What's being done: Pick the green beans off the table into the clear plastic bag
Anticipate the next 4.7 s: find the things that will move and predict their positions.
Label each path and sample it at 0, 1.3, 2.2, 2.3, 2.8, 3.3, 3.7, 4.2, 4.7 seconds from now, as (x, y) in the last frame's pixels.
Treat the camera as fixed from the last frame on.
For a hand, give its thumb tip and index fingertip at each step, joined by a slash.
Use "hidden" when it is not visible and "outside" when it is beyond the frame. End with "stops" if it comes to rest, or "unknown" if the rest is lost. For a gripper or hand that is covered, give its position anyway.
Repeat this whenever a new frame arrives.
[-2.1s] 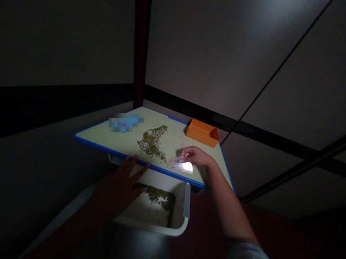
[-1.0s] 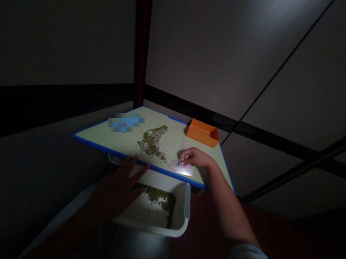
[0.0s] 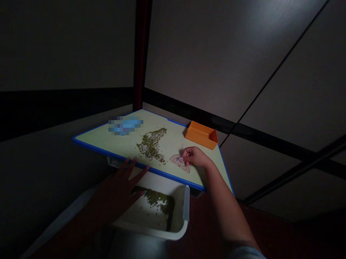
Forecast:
clear pink plastic protractor: (180, 163) (168, 165) (177, 153) (178, 152) (172, 155) (177, 147) (169, 152) (172, 156) (184, 161)
right hand: (181, 161)/(184, 159) (166, 163)/(169, 162) (179, 150)/(181, 151) (180, 149)/(181, 151) (175, 151)/(174, 152) (180, 144)/(180, 144) (173, 147)/(171, 148) (175, 152)/(174, 152) (184, 158)/(186, 157)

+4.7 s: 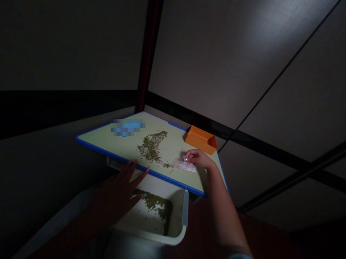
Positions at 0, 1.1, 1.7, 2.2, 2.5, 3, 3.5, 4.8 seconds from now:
clear pink plastic protractor: (184, 165) (184, 165) (185, 165) (182, 164) (182, 166) (181, 172) (179, 174) (186, 165)
right hand: (184, 162)/(186, 161) (183, 162)/(186, 162) (183, 162)/(186, 162) (182, 162)/(185, 162) (182, 163)/(185, 163) (181, 169)/(185, 167) (179, 174)/(185, 171) (185, 162)/(191, 163)

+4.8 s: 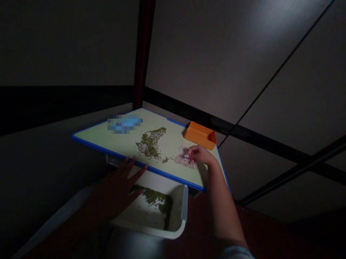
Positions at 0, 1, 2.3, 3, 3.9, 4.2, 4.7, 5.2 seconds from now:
right hand: (184, 158)/(190, 158) (188, 153)/(192, 155) (184, 159)/(188, 159) (183, 162)/(187, 162) (181, 163)/(188, 163) (185, 161)/(190, 162) (192, 156)/(194, 156) (186, 160)/(190, 161)

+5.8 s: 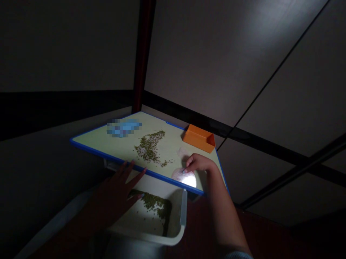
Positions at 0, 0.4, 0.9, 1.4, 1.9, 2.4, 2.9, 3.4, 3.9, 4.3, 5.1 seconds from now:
clear pink plastic protractor: (184, 176) (184, 176) (179, 168) (180, 168) (184, 167) (186, 163) (181, 160) (179, 162) (181, 166) (184, 168) (182, 169)
right hand: (184, 175)/(187, 174) (183, 174)/(188, 173) (178, 164)/(184, 168) (181, 165)/(186, 168) (185, 163)/(189, 167) (190, 161)/(191, 164) (184, 158)/(187, 159) (178, 158)/(184, 161) (180, 162)/(186, 165) (183, 163)/(188, 166) (182, 166)/(188, 168)

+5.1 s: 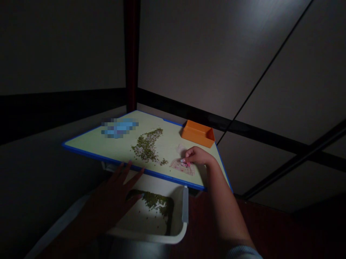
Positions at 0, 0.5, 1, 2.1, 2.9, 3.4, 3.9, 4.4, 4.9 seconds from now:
clear pink plastic protractor: (182, 166) (180, 167) (178, 166) (180, 162) (181, 152) (173, 154) (177, 161) (186, 162) (184, 163)
right hand: (181, 163)/(188, 164) (180, 164)/(187, 166) (176, 163)/(184, 165) (179, 157)/(185, 160) (185, 147)/(188, 152) (175, 149)/(178, 153) (177, 156)/(181, 158) (183, 158)/(189, 159) (181, 158)/(187, 159)

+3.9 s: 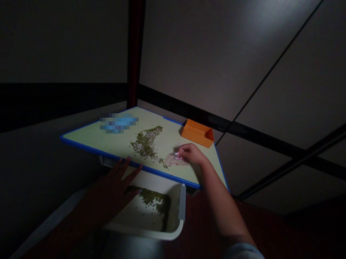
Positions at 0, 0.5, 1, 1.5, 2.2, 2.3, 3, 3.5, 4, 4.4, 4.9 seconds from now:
clear pink plastic protractor: (176, 160) (185, 161) (182, 162) (180, 160) (186, 164) (186, 164) (180, 167) (180, 166) (178, 167) (177, 166) (178, 164)
right hand: (175, 154)/(180, 157) (181, 156)/(188, 158) (179, 156)/(186, 157) (178, 155)/(185, 157) (182, 158)/(188, 158) (182, 159)/(188, 159) (178, 163)/(185, 164) (177, 161)/(185, 163) (176, 163)/(183, 164) (175, 163)/(183, 164) (175, 160)/(184, 162)

